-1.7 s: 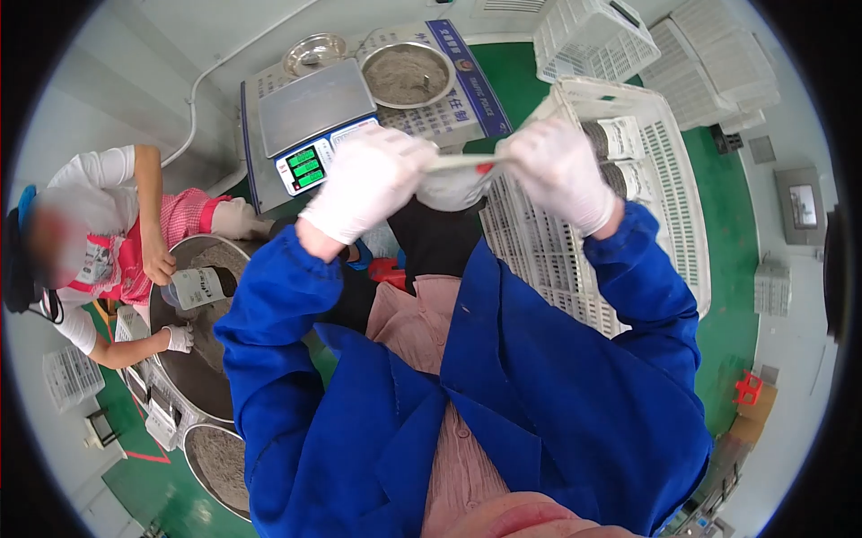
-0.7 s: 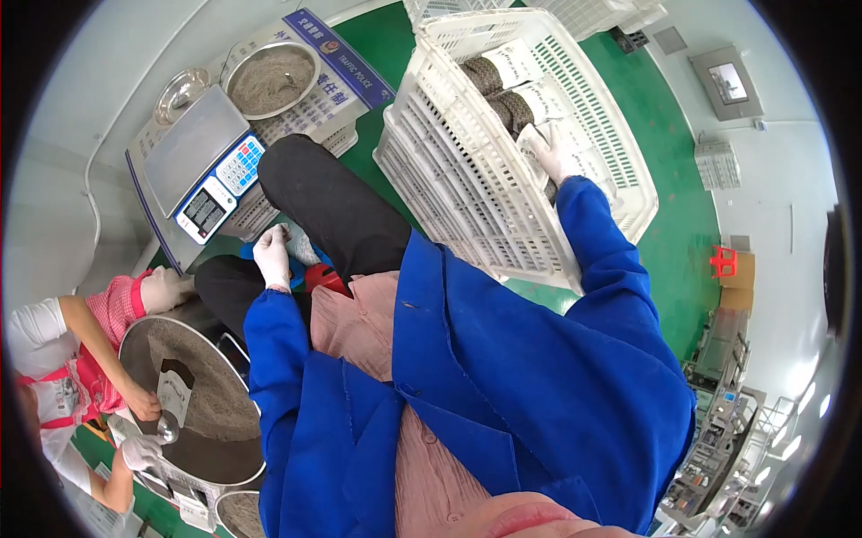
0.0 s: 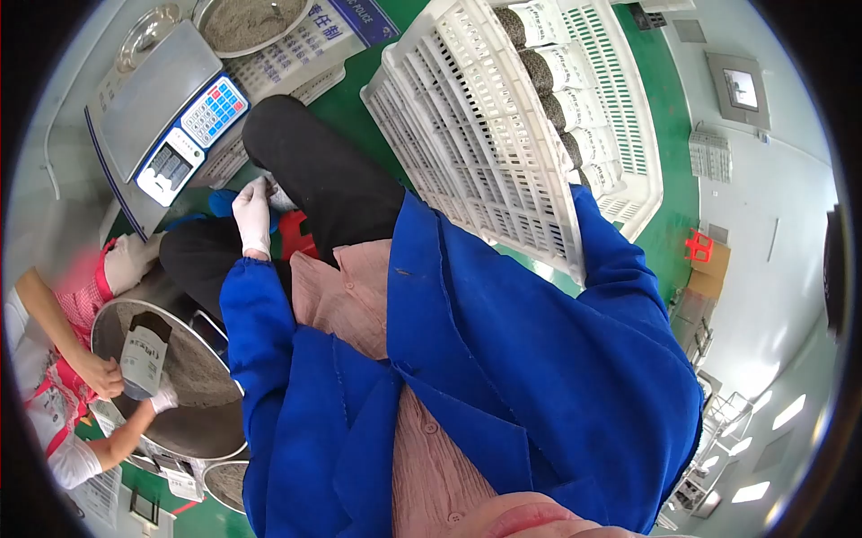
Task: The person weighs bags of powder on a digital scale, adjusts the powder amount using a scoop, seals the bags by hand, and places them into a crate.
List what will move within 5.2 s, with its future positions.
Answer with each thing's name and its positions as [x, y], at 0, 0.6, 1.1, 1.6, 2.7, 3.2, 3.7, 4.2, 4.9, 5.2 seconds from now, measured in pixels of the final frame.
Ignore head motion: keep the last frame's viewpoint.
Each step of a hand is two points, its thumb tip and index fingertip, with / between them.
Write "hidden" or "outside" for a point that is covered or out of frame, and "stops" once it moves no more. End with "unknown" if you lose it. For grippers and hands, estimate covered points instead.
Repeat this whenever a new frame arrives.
metal scoop: [274, 13] [274, 13] [274, 13] [274, 13] [274, 13] [274, 13] [274, 13] [274, 13] [273, 17] [243, 3]
left hand: [261, 179]/[269, 177] [255, 177]/[267, 171] [263, 181]/[274, 178] [321, 152]/[291, 134] [325, 215]/[317, 214] [305, 213]/[300, 211] [298, 205]/[293, 204] [293, 208]/[290, 206] [292, 204]/[291, 206] [294, 200]/[291, 200]
right hand: [531, 157]/[547, 141] [544, 114]/[545, 116] [458, 41]/[499, 11] [456, 35]/[494, 1] [453, 39]/[487, 2] [450, 45]/[478, 4] [440, 49]/outside [287, 33]/outside [260, 9]/[260, 8] outside

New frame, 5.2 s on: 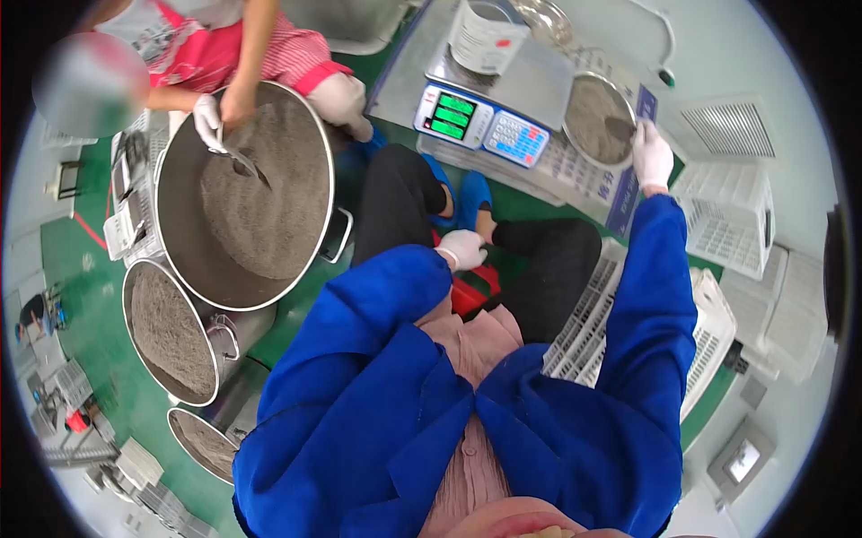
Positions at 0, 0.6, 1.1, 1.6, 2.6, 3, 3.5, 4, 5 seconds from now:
white printed powder pouch: [486, 38] [486, 38] [486, 38] [486, 38] [486, 38] [486, 38] [487, 13] [578, 264] [569, 267]
metal scoop: [620, 129] [630, 53] [607, 128] [626, 135] outside [612, 128] [607, 149] stops
left hand: [484, 254]/[477, 249] [489, 252]/[483, 246] [489, 250]/[486, 241] [491, 253]/[487, 244] [490, 249]/[484, 246] [499, 230]/[498, 219] [539, 42]/[518, 33] [581, 251]/[586, 242] [566, 304]/[584, 284]
right hand: [637, 125]/[637, 123] [691, 76]/[677, 71] [637, 121]/[628, 125] [662, 160]/[650, 150] outside [629, 118]/[629, 126] [633, 166]/[642, 144] [659, 343]/[654, 290] [608, 312]/[611, 303]

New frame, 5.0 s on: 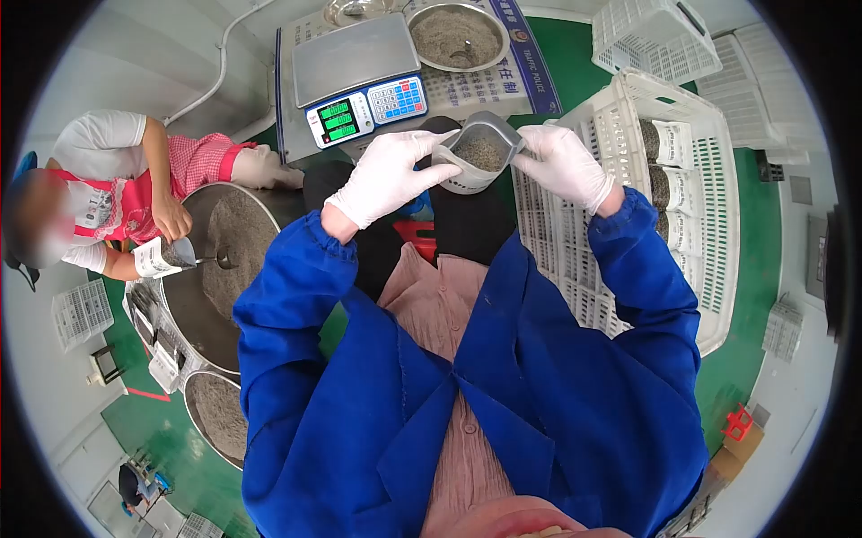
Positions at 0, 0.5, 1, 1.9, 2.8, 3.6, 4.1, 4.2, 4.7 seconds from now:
white printed powder pouch: [474, 153] [474, 173] [486, 167] [735, 179] [654, 222] hidden hidden hidden hidden
left hand: [450, 173]/[455, 147] [456, 172]/[465, 157] [455, 169]/[457, 154] [404, 132]/[408, 133] [425, 184]/[424, 186] [425, 186]/[425, 187] [418, 196]/[417, 199] [418, 197]/[417, 200] [424, 199]/[424, 195]
right hand: [518, 157]/[515, 148] [500, 172]/[491, 147] [534, 157]/[546, 153] [774, 207]/[766, 205] [635, 206]/[648, 196] [672, 123]/[676, 111] [412, 168]/[405, 170] [417, 177]/[411, 184] [414, 184]/[407, 190]

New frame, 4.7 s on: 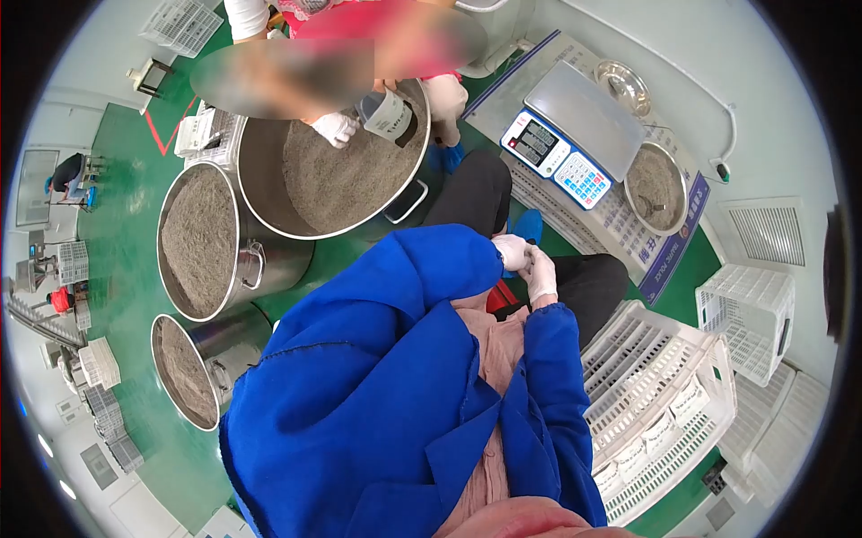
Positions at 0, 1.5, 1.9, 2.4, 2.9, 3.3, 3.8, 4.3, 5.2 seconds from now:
metal scoop: [652, 206] [652, 206] [652, 206] [652, 206] [652, 206] [652, 206] [663, 190] [673, 70] [603, 48]
left hand: [529, 262]/[529, 258] [522, 272]/[520, 270] [526, 272]/[525, 269] [523, 276]/[528, 260] [549, 274]/[543, 219] [552, 266]/[541, 259] [556, 256]/[539, 262] [557, 260]/[547, 260] [554, 254]/[547, 254]
right hand: [534, 246]/[524, 244] [521, 245]/[514, 240] [522, 245]/[516, 241] [525, 245]/[519, 236] [633, 236]/[645, 233] [660, 209]/[672, 205] [675, 195]/[674, 190] [722, 84]/[712, 85] [654, 41]/[640, 42]

